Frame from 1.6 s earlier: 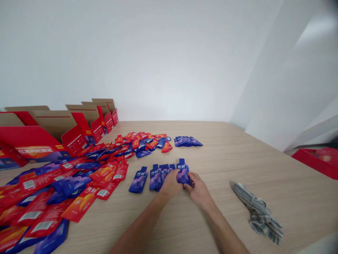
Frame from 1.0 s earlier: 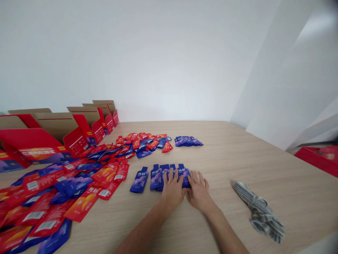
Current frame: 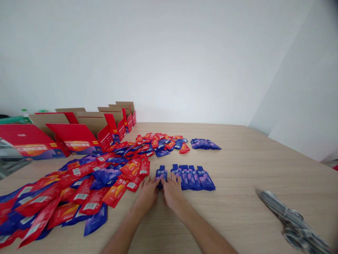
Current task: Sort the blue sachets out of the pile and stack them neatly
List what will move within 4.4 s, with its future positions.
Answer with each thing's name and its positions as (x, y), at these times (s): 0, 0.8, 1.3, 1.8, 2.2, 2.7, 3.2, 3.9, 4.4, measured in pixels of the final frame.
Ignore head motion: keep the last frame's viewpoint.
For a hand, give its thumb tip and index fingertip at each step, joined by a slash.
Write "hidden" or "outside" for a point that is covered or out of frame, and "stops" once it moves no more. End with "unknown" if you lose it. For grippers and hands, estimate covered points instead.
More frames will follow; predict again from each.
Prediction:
blue sachet: (161, 177) (188, 173) (196, 176) stops
blue sachet: hidden hidden hidden hidden hidden (162, 146) (162, 148) (159, 178) (166, 173)
blue sachet: hidden hidden hidden hidden hidden hidden hidden (153, 179) (156, 186)
left hand: (153, 189)/(160, 178) (187, 184)/(189, 176) (198, 187)/(199, 180) (194, 183)/(194, 173) (164, 162)/(165, 153) (157, 156)/(159, 148) (158, 157)/(160, 153) (152, 180)/(154, 178) (158, 174)/(158, 176)
right hand: (166, 189)/(162, 179) (197, 185)/(192, 176) (206, 189)/(200, 180) (201, 184)/(196, 172) (170, 161)/(170, 152) (162, 145)/(166, 144) (165, 148)/(166, 146) (158, 192)/(155, 180) (173, 176)/(171, 171)

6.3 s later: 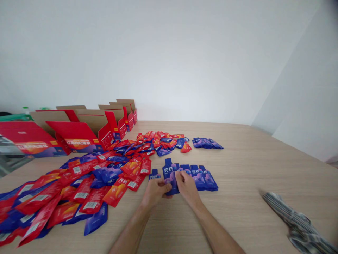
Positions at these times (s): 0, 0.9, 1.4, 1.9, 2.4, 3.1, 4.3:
blue sachet: (170, 177) (185, 175) (192, 178) stops
blue sachet: (155, 176) (155, 176) (155, 176) (156, 183) (154, 186) (181, 175) (180, 174)
right hand: (177, 172)/(178, 182) (191, 190)/(191, 177) (198, 190)/(199, 177) (183, 194)/(182, 177) (161, 202)/(157, 185) (187, 188)/(182, 176) (172, 161)/(171, 159)

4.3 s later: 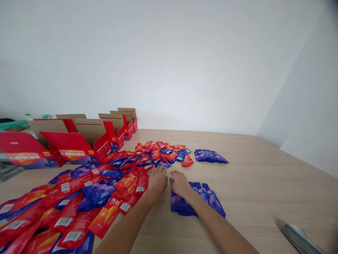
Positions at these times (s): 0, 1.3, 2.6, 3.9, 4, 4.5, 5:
blue sachet: (163, 164) (160, 186) (166, 202) (193, 196) (200, 195) (207, 199) (209, 199)
left hand: (165, 177)/(167, 168) (164, 199)/(160, 183) (164, 209)/(165, 209) (198, 220)/(191, 194) (203, 218)/(196, 192) (214, 216)/(205, 196) (219, 215)/(214, 202)
right hand: (172, 179)/(171, 175) (164, 187)/(164, 179) (170, 209)/(173, 217) (203, 222)/(201, 198) (211, 219)/(209, 196) (222, 217)/(219, 199) (223, 216)/(218, 199)

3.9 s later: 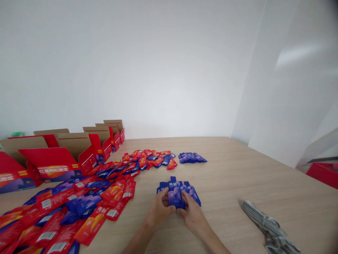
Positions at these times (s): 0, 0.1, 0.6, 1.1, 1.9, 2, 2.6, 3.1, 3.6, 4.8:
blue sachet: (175, 193) (182, 192) (189, 195) (190, 195) (194, 193) stops
blue sachet: hidden hidden hidden hidden (165, 158) (165, 158) (164, 157) (156, 170) (138, 189) (140, 191)
blue sachet: hidden hidden hidden hidden hidden hidden hidden (146, 171) (126, 190) (120, 190)
left hand: (174, 207)/(171, 189) (180, 206)/(176, 187) (191, 205)/(185, 191) (193, 202)/(191, 193) (164, 176)/(164, 169) (162, 173)/(162, 168) (159, 169)/(160, 166) (151, 182)/(153, 180) (133, 201)/(136, 200) (141, 199)/(135, 185)
right hand: (181, 210)/(180, 191) (187, 207)/(187, 189) (198, 206)/(197, 192) (198, 204)/(195, 192) (169, 175)/(167, 171) (166, 172)/(165, 168) (163, 164)/(162, 163) (151, 181)/(153, 176) (138, 199)/(134, 200) (151, 205)/(146, 197)

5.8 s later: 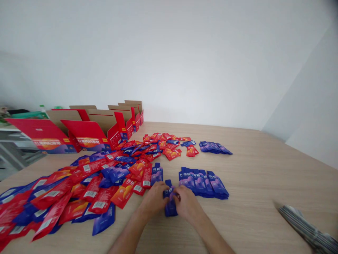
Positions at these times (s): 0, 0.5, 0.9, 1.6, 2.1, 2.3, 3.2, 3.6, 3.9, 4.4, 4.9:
blue sachet: (170, 200) (172, 188) (170, 184) (171, 204) (170, 194) (170, 189) (170, 179) (172, 189) (171, 187) (179, 184) (192, 182)
left hand: (166, 198)/(171, 189) (165, 191)/(172, 186) (170, 187)/(172, 182) (172, 181)/(171, 189) (169, 180)/(166, 176) (167, 178)/(162, 172) (166, 178)/(161, 168) (170, 184)/(170, 186) (170, 182)/(169, 187) (181, 199)/(174, 176) unknown
right hand: (176, 195)/(172, 195) (174, 186)/(173, 182) (180, 179)/(175, 180) (175, 183)/(177, 190) (181, 182)/(176, 177) (179, 182)/(177, 183) (179, 187)/(173, 177) (178, 180)/(176, 186) (177, 180)/(176, 187) (183, 177)/(183, 176) (200, 199)/(198, 178)

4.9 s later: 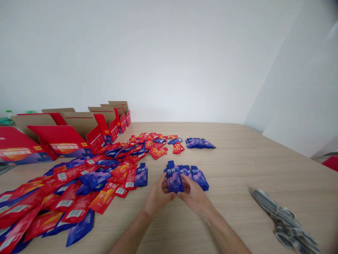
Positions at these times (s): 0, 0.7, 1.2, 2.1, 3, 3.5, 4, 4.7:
blue sachet: (174, 178) (189, 173) (190, 176) (188, 176) stops
blue sachet: (174, 141) (174, 141) (174, 141) (174, 141) (174, 141) (174, 140) (171, 144) (157, 155)
right hand: (178, 193)/(178, 174) (197, 185)/(198, 175) (196, 185)/(196, 176) (197, 187)/(196, 175) (171, 150)/(169, 146) (168, 147)/(167, 143) (166, 148)/(165, 149) (166, 150)/(164, 150)

